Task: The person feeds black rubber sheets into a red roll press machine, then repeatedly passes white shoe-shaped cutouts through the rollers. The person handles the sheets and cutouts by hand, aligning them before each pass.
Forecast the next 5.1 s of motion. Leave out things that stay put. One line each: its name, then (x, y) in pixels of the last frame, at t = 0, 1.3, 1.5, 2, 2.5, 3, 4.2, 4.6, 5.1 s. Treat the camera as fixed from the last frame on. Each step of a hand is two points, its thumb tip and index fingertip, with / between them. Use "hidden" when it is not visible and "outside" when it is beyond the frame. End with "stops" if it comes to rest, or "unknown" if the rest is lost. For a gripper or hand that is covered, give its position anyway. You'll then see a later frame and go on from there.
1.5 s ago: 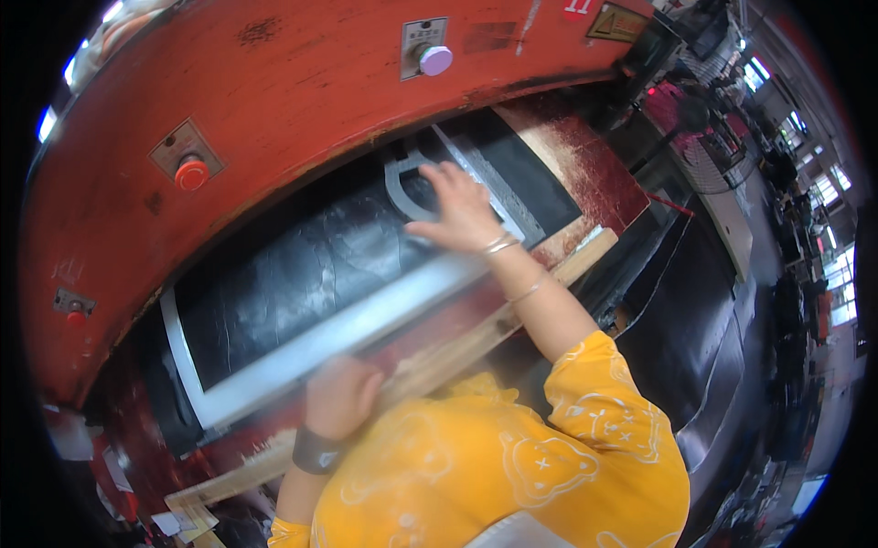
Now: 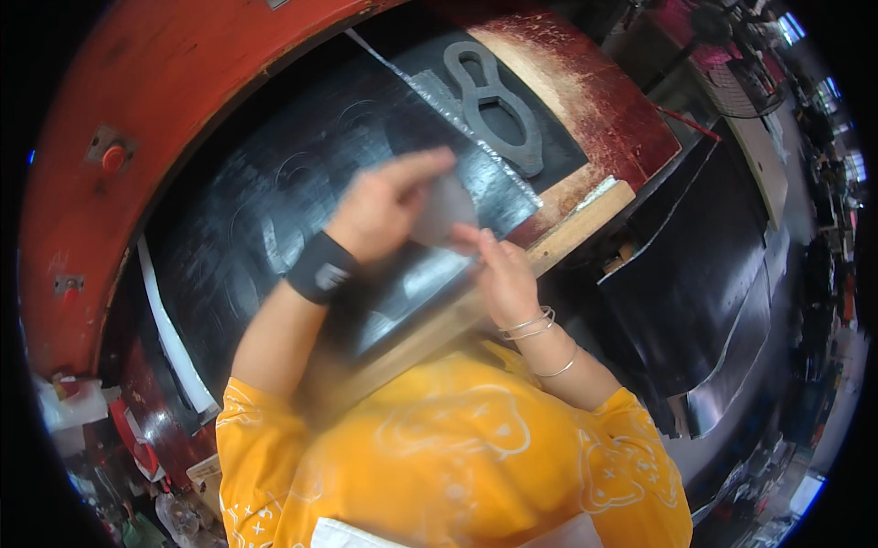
large black rubber sheet: (322, 205) (265, 260) (265, 244) (247, 283) (268, 273) (259, 277) (292, 143) stops
stack of black rubber sole cutouts: hidden (301, 281) (300, 297) (254, 345) (99, 290) (252, 376) (286, 277) (356, 308) (565, 201)
left hand: (410, 190)/(423, 150) (320, 334)/(343, 301) (287, 297)/(303, 271) (246, 358)/(247, 330) (107, 309)/(96, 287) (254, 400)/(259, 369) (251, 309)/(246, 284) (301, 316)/(315, 303) (510, 232)/(522, 203)
right hand: (481, 231)/(456, 235) (379, 309)/(352, 302) (390, 296)/(363, 292) (327, 356)/(307, 356) (325, 365)/(313, 363) (300, 397)/(279, 388) (341, 261)/(312, 237) (367, 261)/(361, 252) (620, 293)/(628, 241)

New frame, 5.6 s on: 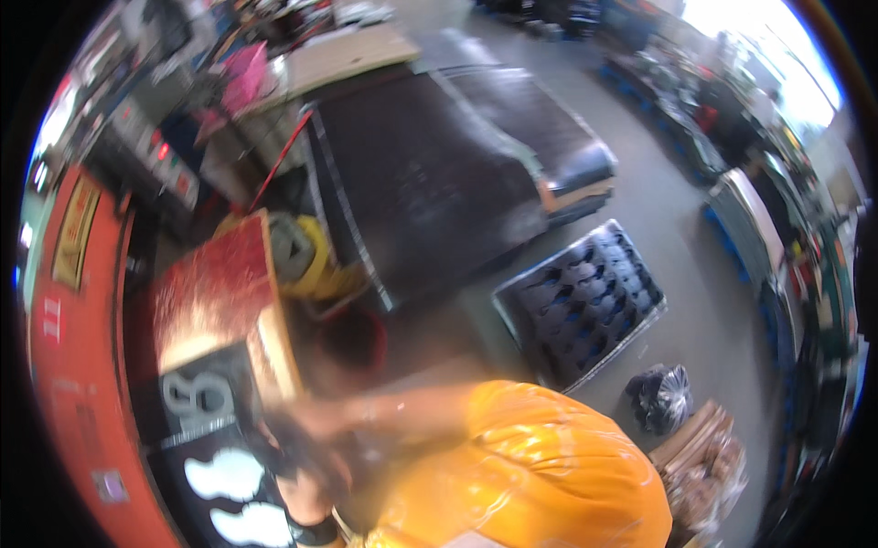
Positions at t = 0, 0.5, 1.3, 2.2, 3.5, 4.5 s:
grey sole-shaped cutting die: (199, 397) (199, 397) (199, 397) (199, 397) (192, 392) outside
large black rubber sheet: (192, 500) (192, 500) (192, 500) (192, 500) outside outside
stack of black rubber sole cutouts: (305, 445) (399, 328) hidden hidden hidden hidden
bunch of black rubber sole outlines: hidden (246, 449) outside outside stops
left hand: (284, 460)/(303, 451) (276, 470)/(290, 469) outside outside outside outside
right hand: (266, 421)/(274, 430) (395, 349)/(402, 351) outside (241, 376)/(225, 351) (207, 400)/(179, 389) outside

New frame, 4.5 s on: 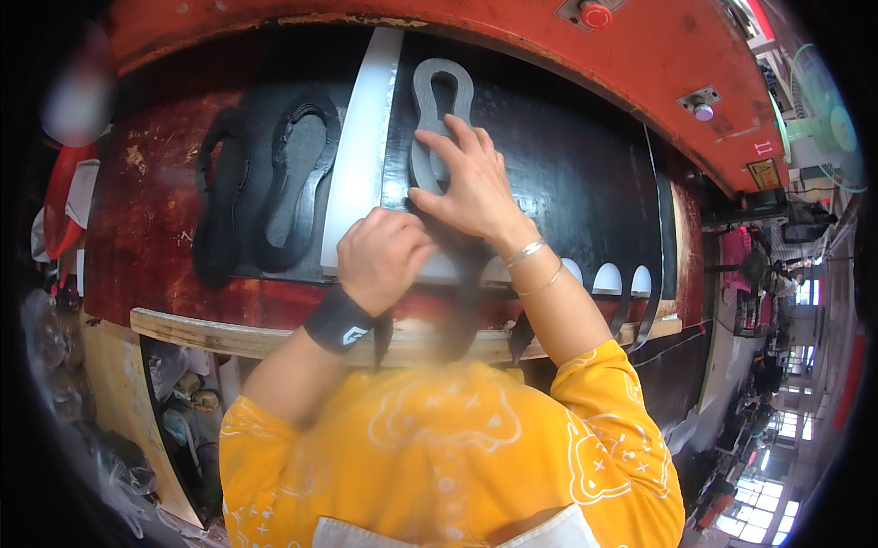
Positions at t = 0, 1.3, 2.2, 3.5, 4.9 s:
grey sole-shaped cutting die: (442, 130) (443, 85) hidden (503, 133) hidden
large black rubber sheet: (535, 185) (530, 117) (530, 101) (532, 170) (515, 106)
red sliding press table with wooden edge: (432, 329) (455, 247) (465, 162) (479, 301) (519, 154)
left hand: (427, 249)/(423, 241) (453, 231)/(455, 216) (447, 130)/(443, 116) (446, 235)/(411, 162) (495, 153)/(497, 138)
right hand: (420, 194)/(423, 140) (669, 104)/(695, 110) (548, 185)/(553, 161) (487, 201)/(489, 150) (560, 193)/(571, 153)

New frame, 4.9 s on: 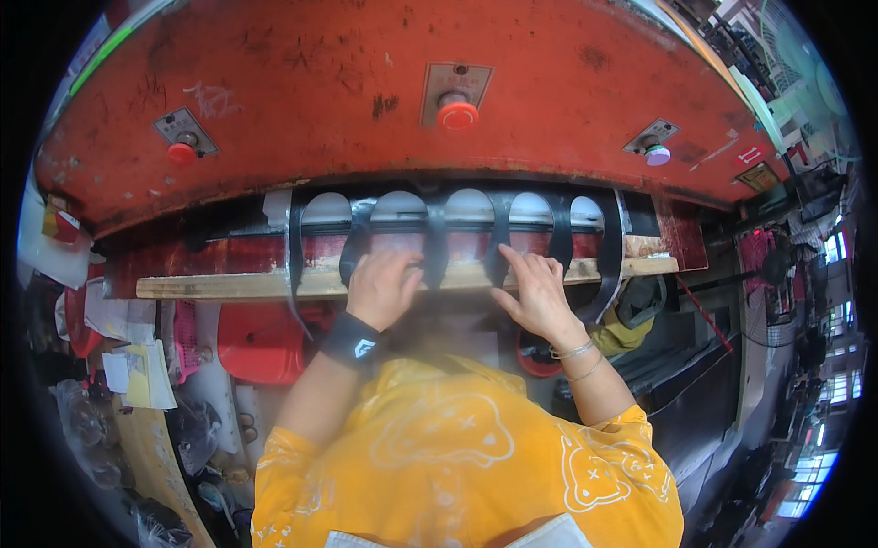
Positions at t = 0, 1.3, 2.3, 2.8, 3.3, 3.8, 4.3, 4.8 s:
grey sole-shaped cutting die: hidden (482, 253) hidden hidden (476, 202) (504, 238) (536, 244) (532, 274)
large black rubber sheet: (436, 212) (438, 291) (435, 199) (479, 193) (437, 230) (447, 276) (447, 276) (447, 297)
red sliding press table with wooden edge: (446, 267) (426, 418) (448, 269) (458, 263) (457, 321) (453, 400) (453, 400) (456, 386)
left hand: (418, 274)/(417, 259) (412, 360)/(382, 308) (415, 271)/(412, 244) (410, 260)/(408, 233) (420, 326)/(416, 297) (443, 363)/(441, 319) (436, 371)/(435, 343) (428, 382)/(417, 372)
right hand: (500, 294)/(506, 248) (476, 322)/(471, 276) (643, 143)/(678, 147) (510, 280)/(514, 261) (513, 273)/(522, 252) (506, 304)/(507, 247) (536, 283)/(547, 254) (680, 207)/(716, 210)

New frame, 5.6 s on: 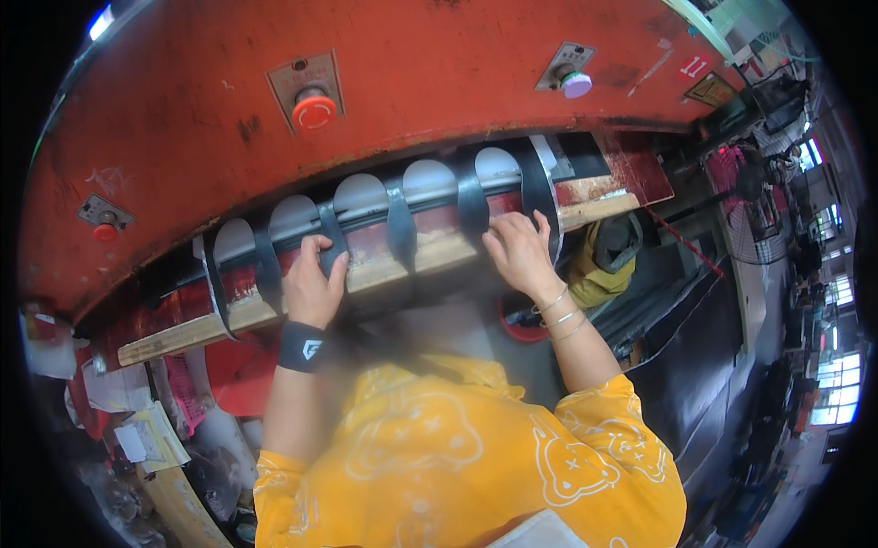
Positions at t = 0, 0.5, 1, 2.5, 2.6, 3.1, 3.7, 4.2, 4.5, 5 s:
grey sole-shaped cutting die: (449, 161) (449, 161) (503, 194) hidden hidden hidden (523, 226) (542, 280) (630, 296) (640, 321)
large black rubber sheet: (391, 189) (358, 231) (382, 264) (425, 325) (426, 322) (411, 307) (409, 278) (444, 367) (470, 375) (476, 385)
red sliding press table with wooden edge: (391, 258) (408, 335) (419, 398) (453, 351) (451, 354) (438, 338) (418, 321) (464, 417) (454, 440) (454, 440)
left hand: (342, 258)/(326, 246) (371, 347)/(356, 332) (379, 377)/(366, 330) (378, 404)/(365, 399) (378, 403)/(365, 398) (367, 392)/(353, 385) (356, 383)/(337, 374) (403, 489)/(396, 478) (405, 512)/(402, 505) (576, 400)/(584, 356)
right hand: (489, 238)/(493, 229) (489, 212)/(506, 175) (508, 259)/(506, 210) (617, 262)/(643, 247) (661, 222)/(708, 205) (580, 299)/(581, 302) (572, 307)/(575, 305) (544, 338)/(555, 294) (622, 342)/(633, 310) (597, 406)/(589, 411)

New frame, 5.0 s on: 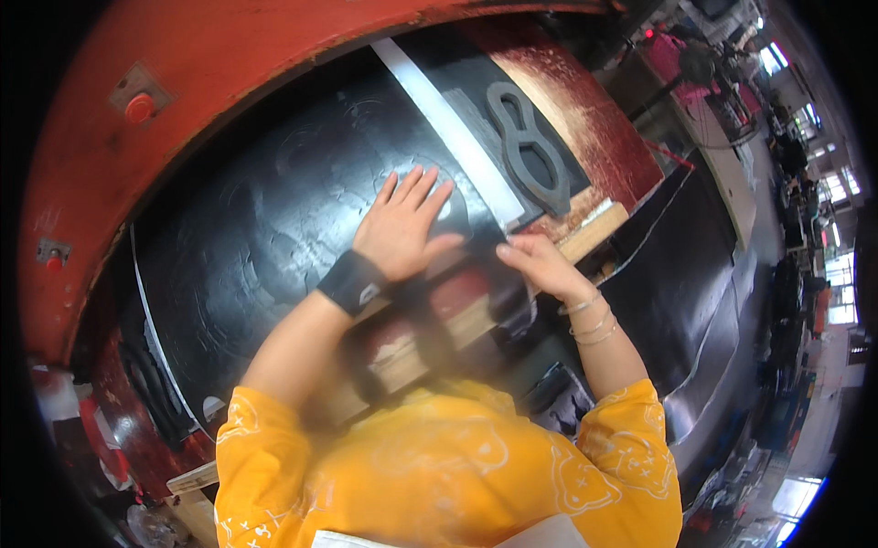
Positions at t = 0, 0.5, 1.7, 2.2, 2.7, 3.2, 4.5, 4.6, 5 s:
large black rubber sheet: (309, 226) (316, 229) (282, 274) (264, 259) (234, 273) (240, 275) (186, 261) stops
stack of black rubber sole cutouts: hidden (434, 232) (186, 170) (317, 340) (215, 333) (254, 347) (71, 274) (69, 245) (158, 272)
left hand: (454, 239)/(444, 182) (449, 211)/(458, 194) (145, 166)/(158, 131) (309, 350)/(340, 317) (227, 375)/(226, 334) (251, 366)/(250, 324) unknown
right hand: (498, 251)/(496, 264) (498, 260)/(488, 268) (404, 328)/(414, 323) (359, 340)/(381, 353) (298, 389)/(308, 388) (315, 398)/(331, 393) (224, 329)/(192, 266) (218, 307)/(175, 225) (281, 252)/(248, 206)

